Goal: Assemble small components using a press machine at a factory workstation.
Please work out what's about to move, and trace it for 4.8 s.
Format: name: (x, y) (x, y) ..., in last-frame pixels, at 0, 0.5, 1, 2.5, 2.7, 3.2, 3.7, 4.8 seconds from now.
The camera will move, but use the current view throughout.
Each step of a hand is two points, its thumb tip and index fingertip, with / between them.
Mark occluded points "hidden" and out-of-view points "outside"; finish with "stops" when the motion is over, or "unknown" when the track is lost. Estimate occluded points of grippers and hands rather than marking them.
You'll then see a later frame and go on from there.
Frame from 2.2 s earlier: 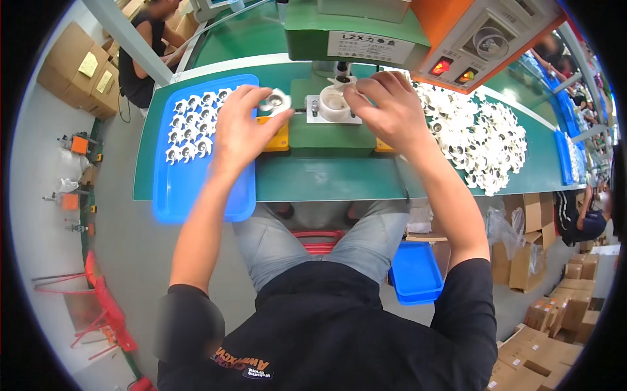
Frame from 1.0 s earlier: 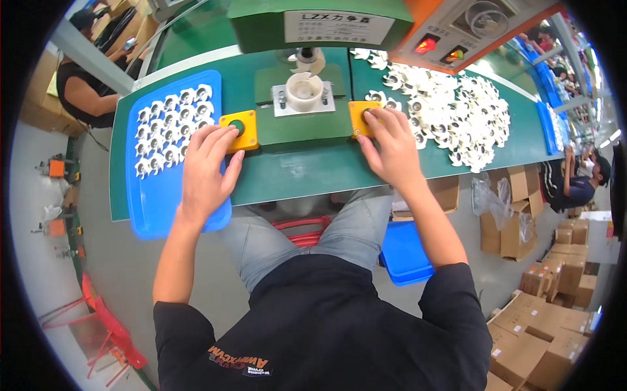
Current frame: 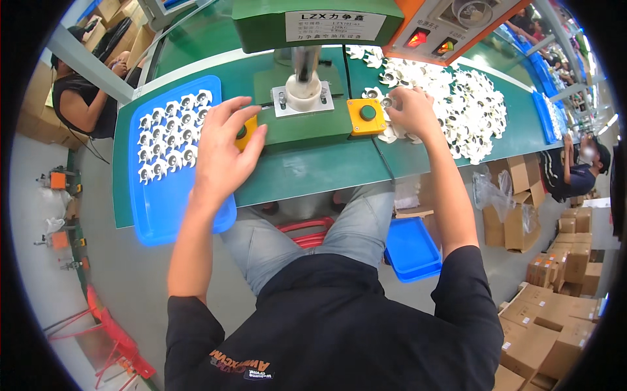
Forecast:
white plastic impeller: (304, 84) (304, 61) (198, 117) hidden hidden (203, 152) stops
white plastic impeller: (393, 102) (394, 75) (310, 64) (301, 86) (301, 86) (303, 61) (225, 111) (148, 194)
white plastic impeller: hidden hidden hidden hidden hidden (376, 71) (299, 65) (297, 88)
left hand: (259, 128)/(255, 111) (319, 67)/(302, 49) (212, 123)/(195, 103) (237, 150)/(237, 130) (242, 146)/(239, 125) (310, 77)/(286, 53) (234, 124)/(217, 109) (229, 166)/(241, 140)
right hand: (390, 111)/(392, 99) (396, 82)/(400, 69) (317, 60)/(310, 47) (387, 82)/(384, 77) (381, 92)/(382, 93) (385, 77)/(385, 80) (311, 64)/(312, 68) (363, 130)/(368, 113)

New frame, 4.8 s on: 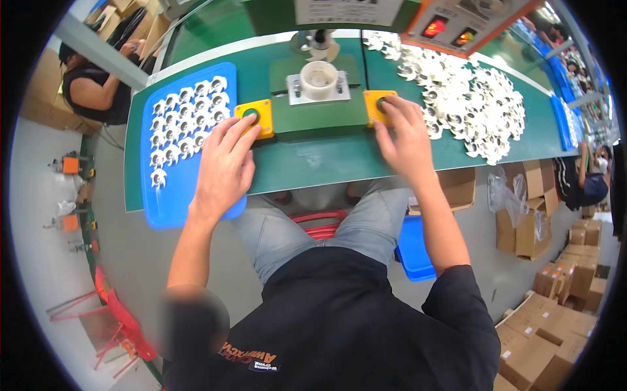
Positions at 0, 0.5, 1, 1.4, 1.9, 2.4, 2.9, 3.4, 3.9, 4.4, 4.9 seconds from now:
white plastic impeller: (319, 50) (319, 50) (319, 50) (319, 50) (313, 57) (174, 156) (172, 177) stops
white plastic impeller: hidden hidden hidden (434, 135) (394, 89) (318, 53) (324, 65) (324, 65) (324, 65) (324, 65) (324, 49)
left hand: (243, 153)/(256, 127) (239, 148)/(252, 119) (248, 144)/(253, 123) (285, 98)/(281, 77) (327, 65)/(305, 46) (184, 159)/(168, 143) (190, 175)/(166, 155) (256, 151)/(248, 119) (253, 141)/(252, 115) (270, 115)/(265, 94) (341, 60)/(311, 37)
right hand: (381, 123)/(387, 106) (386, 131)/(391, 106) (418, 136)/(426, 123) (428, 138)/(430, 135) (404, 96)/(408, 91) (335, 61)/(340, 58) (377, 97)/(384, 94) (378, 125)/(385, 109) (392, 123)/(402, 107) (423, 136)/(440, 130) (426, 134)/(444, 126)

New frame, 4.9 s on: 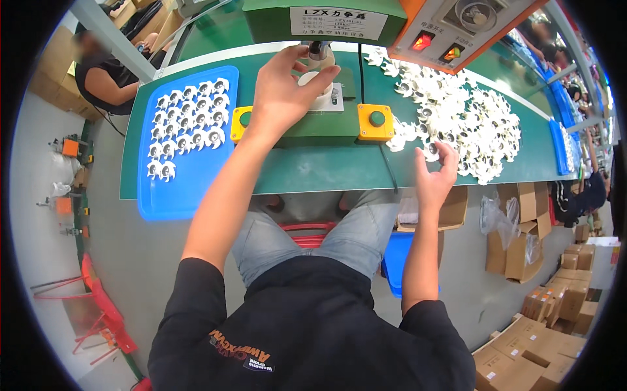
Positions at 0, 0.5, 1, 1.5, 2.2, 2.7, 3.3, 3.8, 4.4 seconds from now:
white plastic impeller: (317, 60) (239, 97) (189, 165) (180, 162) stops
white plastic impeller: (432, 152) (322, 66) (316, 68) (316, 68) (316, 68) (316, 68) (316, 68) (316, 68) (279, 81)
white plastic impeller: hidden hidden hidden hidden hidden hidden hidden (416, 130) (347, 71)
left hand: (335, 72)/(310, 48) (246, 109)/(228, 93) (194, 177)/(183, 161) (177, 188)/(165, 178) (217, 159)/(218, 136) (242, 148)/(250, 121) (247, 138)/(249, 118) (289, 113)/(286, 88) (294, 91)/(276, 67)
right hand: (417, 151)/(435, 143) (308, 77)/(326, 54) (322, 82)/(340, 54) (351, 112)/(359, 95) (372, 137)/(381, 119) (369, 140)/(380, 121) (407, 143)/(407, 131) (413, 139)/(419, 123) (352, 63)/(345, 67)

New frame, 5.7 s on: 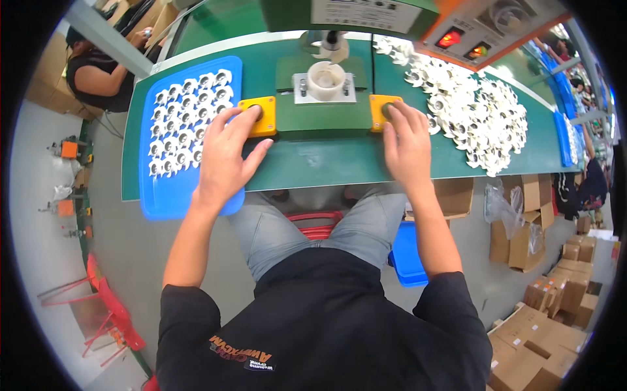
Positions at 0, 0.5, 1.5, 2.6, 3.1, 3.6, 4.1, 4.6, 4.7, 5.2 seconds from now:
white plastic impeller: (332, 51) (332, 51) (334, 50) (216, 153) stops
white plastic impeller: hidden hidden (430, 102) (330, 57) (330, 57) (330, 57) (330, 57) (327, 68) (292, 88) (160, 195)
white plastic impeller: hidden hidden hidden hidden hidden hidden (433, 139) (395, 96) (352, 69) (348, 49)
left hand: (262, 143)/(254, 113) (265, 139)/(258, 111) (349, 63)/(323, 39) (224, 165)/(213, 133) (256, 148)/(257, 115) (257, 137)/(259, 109) (304, 102)/(295, 72) (332, 78)/(313, 59) (299, 99)/(281, 78) (170, 198)/(156, 189)
right hand: (389, 126)/(393, 110) (427, 123)/(422, 109) (417, 105)/(436, 94) (378, 94)/(388, 75) (379, 131)/(392, 109) (427, 131)/(438, 115) (422, 147)/(433, 135) (383, 106)/(397, 87) (334, 77)/(354, 56) (340, 65)/(351, 37)

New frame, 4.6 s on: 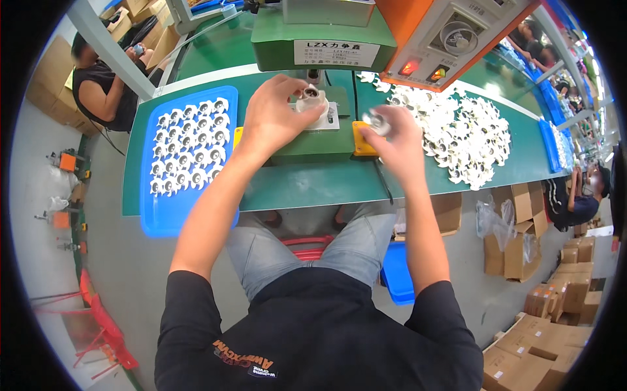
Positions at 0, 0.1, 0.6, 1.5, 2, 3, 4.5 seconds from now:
white plastic impeller: (311, 99) (281, 116) (159, 212) (158, 204) stops
white plastic impeller: (376, 121) (336, 98) (332, 80) (312, 81) (312, 81) (259, 123) (171, 203)
white plastic impeller: hidden hidden hidden hidden (388, 161) (327, 90) (310, 102)
left hand: (318, 107)/(301, 90) (288, 127)/(273, 107) (169, 216)/(156, 207) (251, 169)/(253, 142) (254, 161)/(253, 136) (272, 136)/(256, 108) (256, 166)/(255, 137)
right hand: (364, 131)/(376, 112) (319, 106)/(337, 86) (323, 95)/(334, 68) (360, 157)/(374, 134) (390, 167)/(391, 154) (340, 84)/(336, 89) (366, 149)/(368, 135)

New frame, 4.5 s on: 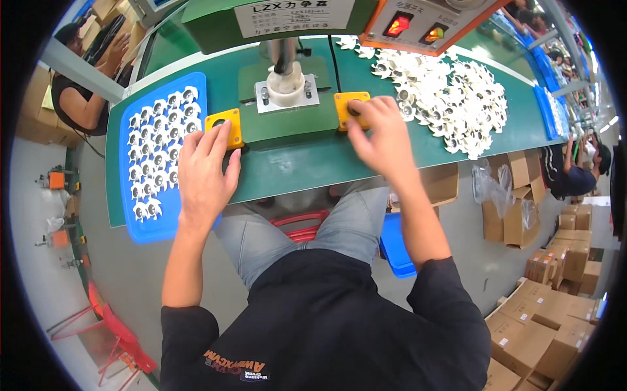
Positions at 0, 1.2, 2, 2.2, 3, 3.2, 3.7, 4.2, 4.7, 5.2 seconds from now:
white plastic impeller: (285, 76) (271, 68) (166, 197) stops
white plastic impeller: hidden (324, 62) (279, 75) (279, 75) (279, 75) (279, 75) (279, 54) (175, 147) (177, 199) hidden
white plastic impeller: hidden hidden hidden hidden hidden hidden (405, 83) (288, 58) stops
left hand: (233, 154)/(227, 123) (284, 81)/(261, 62) (173, 206)/(162, 183) (199, 176)/(192, 151) (232, 149)/(228, 128) (245, 140)/(241, 122) (304, 62)/(279, 38) (193, 151)/(175, 134) (188, 209)/(175, 188) (233, 154)/(226, 124)
right hand: (353, 122)/(354, 106) (340, 56)/(337, 59) (398, 69)/(387, 62) (373, 109)/(377, 94) (415, 105)/(421, 91) (425, 102)/(426, 99) (416, 82)/(412, 80) (304, 48)/(295, 51) (347, 51)/(333, 50) (356, 119)/(364, 105)

